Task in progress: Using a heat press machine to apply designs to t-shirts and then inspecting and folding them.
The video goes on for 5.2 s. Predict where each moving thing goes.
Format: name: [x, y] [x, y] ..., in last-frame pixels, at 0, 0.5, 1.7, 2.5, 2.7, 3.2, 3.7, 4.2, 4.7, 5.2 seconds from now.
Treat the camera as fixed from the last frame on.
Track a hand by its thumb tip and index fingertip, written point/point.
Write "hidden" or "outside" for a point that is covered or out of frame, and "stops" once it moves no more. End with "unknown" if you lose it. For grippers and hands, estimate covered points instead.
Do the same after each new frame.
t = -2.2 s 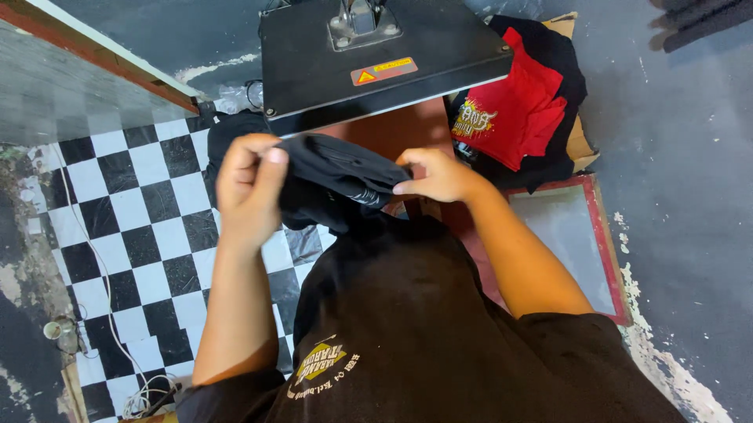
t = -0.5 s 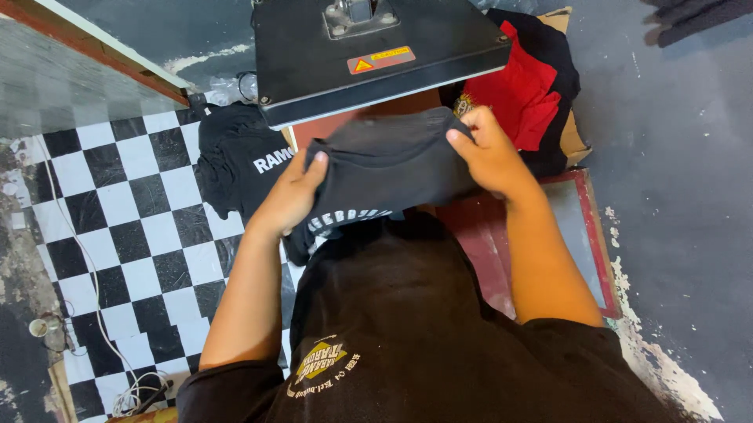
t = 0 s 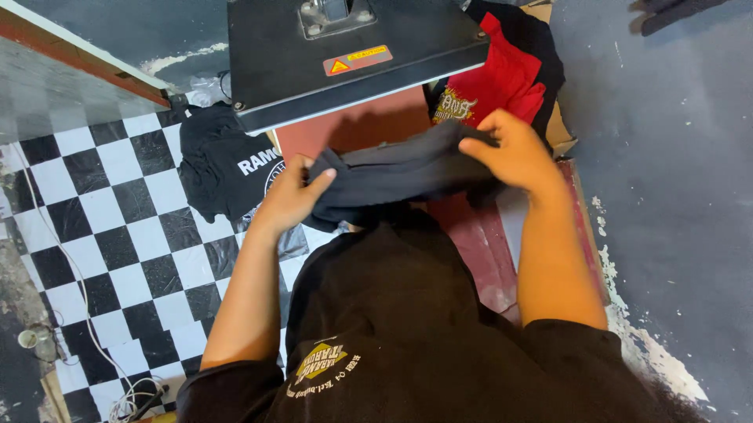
black t-shirt with skull print: [394, 176] [392, 187] [368, 171] [362, 181] [363, 195] [354, 142] [355, 169] [355, 165] [364, 195] [365, 201]
left hand: [333, 176]/[318, 173] [331, 209]/[314, 206] [312, 202]/[288, 204] [284, 221]/[286, 220] [264, 221]/[261, 213] [218, 149]/[196, 140] [286, 191]/[286, 194] [291, 195]/[283, 196] [303, 227]/[297, 229] [304, 234]/[299, 236]
right hand: [467, 147]/[478, 137] [470, 175]/[473, 169] [416, 186]/[433, 181] [443, 176]/[447, 167] [457, 176]/[466, 157] [448, 115]/[464, 81] [440, 147]/[444, 136] [421, 163]/[431, 159] [432, 196]/[442, 192] [436, 204]/[444, 198]

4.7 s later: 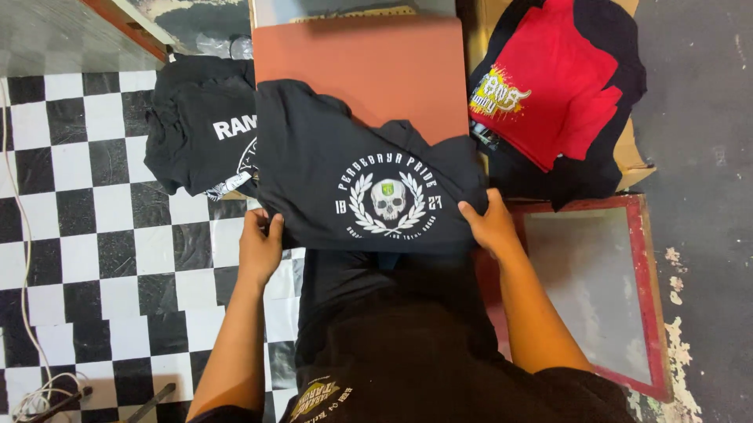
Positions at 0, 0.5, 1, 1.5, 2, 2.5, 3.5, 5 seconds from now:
black t-shirt with skull print: [371, 186] [371, 195] [373, 194] [388, 210] [365, 177] [352, 120] [362, 141] [367, 152]
left hand: [280, 216]/[271, 217] [278, 224]/[272, 226] [283, 225]/[276, 227] [238, 222]/[255, 227] [171, 186]/[168, 186] [254, 145]/[238, 147] [262, 195]/[256, 199] [252, 211]/[257, 216]
right hand: [465, 203]/[480, 201] [469, 214]/[481, 209] [475, 215]/[486, 210] [521, 188]/[531, 170] [527, 122]/[537, 65] [458, 91]/[489, 84] [490, 218]/[492, 212] [500, 211]/[504, 215]

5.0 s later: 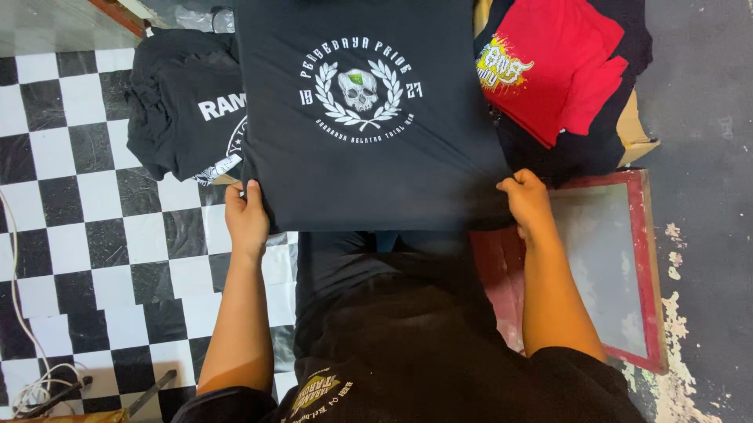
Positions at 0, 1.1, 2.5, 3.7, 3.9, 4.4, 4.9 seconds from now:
black t-shirt with skull print: [367, 120] [365, 130] [360, 125] [362, 96] [358, 70] [357, 30] [353, 26]
left hand: [250, 183]/[255, 188] [255, 203]/[258, 212] [298, 228]/[260, 195] [294, 193]/[258, 168] [288, 152]/[249, 122] [285, 130]/[250, 102] [283, 123]/[246, 96]
right hand: [505, 181]/[509, 186] [487, 171]/[491, 174] [456, 216]/[480, 172] [459, 183]/[482, 146] [458, 138]/[479, 105] [454, 115]/[474, 80] [453, 106]/[474, 74]

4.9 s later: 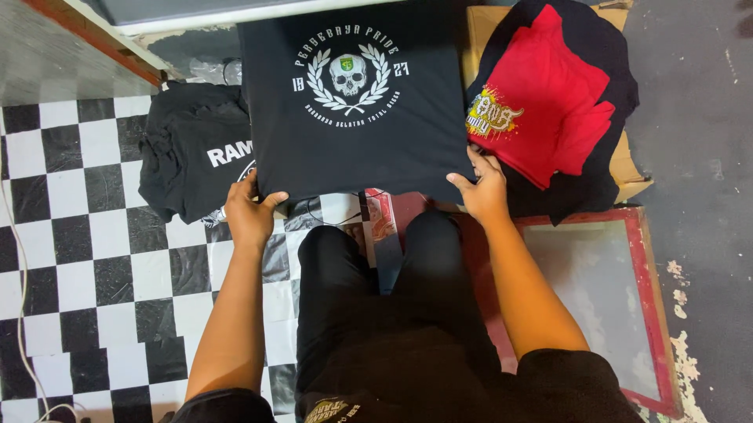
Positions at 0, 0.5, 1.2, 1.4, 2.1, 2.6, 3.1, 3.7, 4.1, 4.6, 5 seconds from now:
black t-shirt with skull print: [355, 108] [360, 106] [367, 133] [360, 106] outside outside outside outside hidden hidden hidden
black heat press lid with lever handle: [271, 9] [271, 9] [271, 9] [271, 9] [271, 9] outside outside outside outside [346, 71] [354, 74]
left hand: [288, 195]/[255, 171] [301, 196]/[257, 162] [350, 168]/[340, 145] [349, 170]/[342, 152] unknown
right hand: [449, 177]/[468, 148] [449, 181]/[476, 137] [400, 161]/[405, 138] [395, 147]/[401, 125] unknown

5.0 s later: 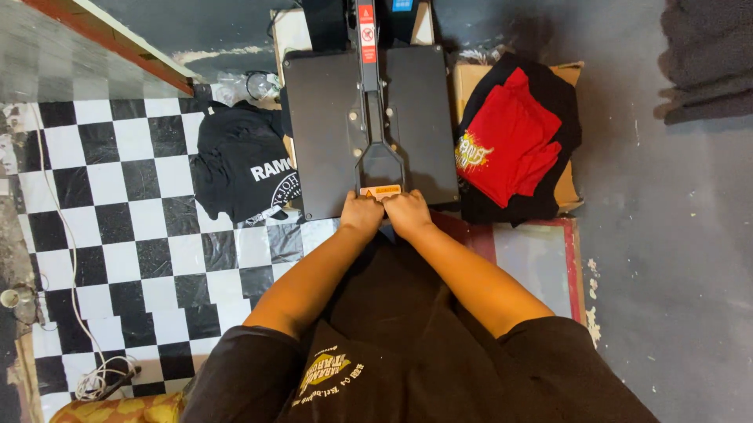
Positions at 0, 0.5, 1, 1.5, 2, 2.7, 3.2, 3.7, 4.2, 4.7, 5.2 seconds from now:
black heat press lid with lever handle: [371, 129] [370, 128] [371, 127] [371, 125] [371, 127] [372, 125] [371, 126] [371, 125] [369, 122] [367, 113] [354, 96]
left hand: [373, 211]/[373, 210] [372, 209]/[371, 211] [369, 206]/[371, 210] [370, 206]/[372, 209] [370, 206]/[372, 209] [369, 204]/[371, 208] [368, 203]/[371, 208] [369, 208]/[371, 200] [374, 215]/[370, 203] [373, 221]/[371, 196] outside
right hand: [392, 205]/[389, 209] [393, 204]/[390, 208] [395, 204]/[391, 207] [394, 203]/[391, 207] [394, 202]/[390, 208] [394, 202]/[390, 206] [394, 201]/[390, 205] [387, 214]/[386, 201] [388, 220]/[389, 204] [391, 218]/[394, 193] outside

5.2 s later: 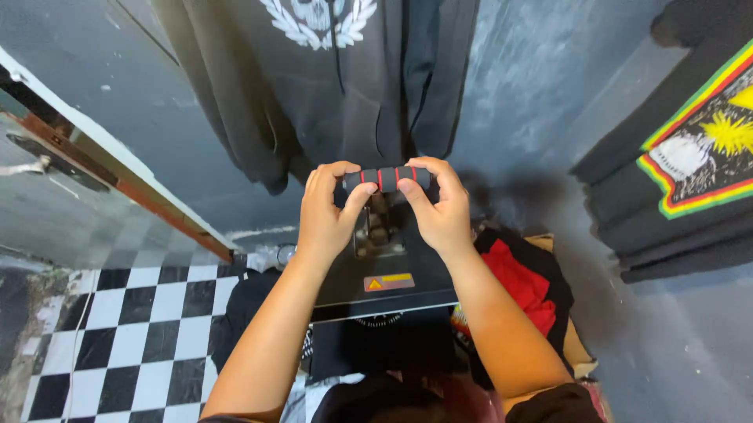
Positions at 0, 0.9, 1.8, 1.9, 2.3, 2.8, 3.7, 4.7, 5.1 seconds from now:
black t-shirt with skull print: [382, 341] [382, 341] [382, 341] [396, 390] [390, 392] outside outside outside outside
black heat press lid with lever handle: [382, 256] [384, 236] [384, 236] [384, 236] [384, 236] hidden hidden hidden hidden
left hand: [373, 186]/[356, 172] [352, 330]/[358, 324] [347, 358]/[338, 342] [330, 356]/[317, 344] [316, 349]/[305, 347] [313, 384]/[302, 386] [377, 366]/[365, 340] [380, 369]/[361, 339] [371, 363]/[361, 337]
right hand: [400, 182]/[410, 165] [434, 314]/[435, 308] [432, 349]/[450, 333] [432, 348]/[449, 340] [438, 346]/[449, 346] [444, 380]/[449, 384] [402, 371]/[410, 347] [394, 359]/[406, 338] [377, 356]/[384, 332]

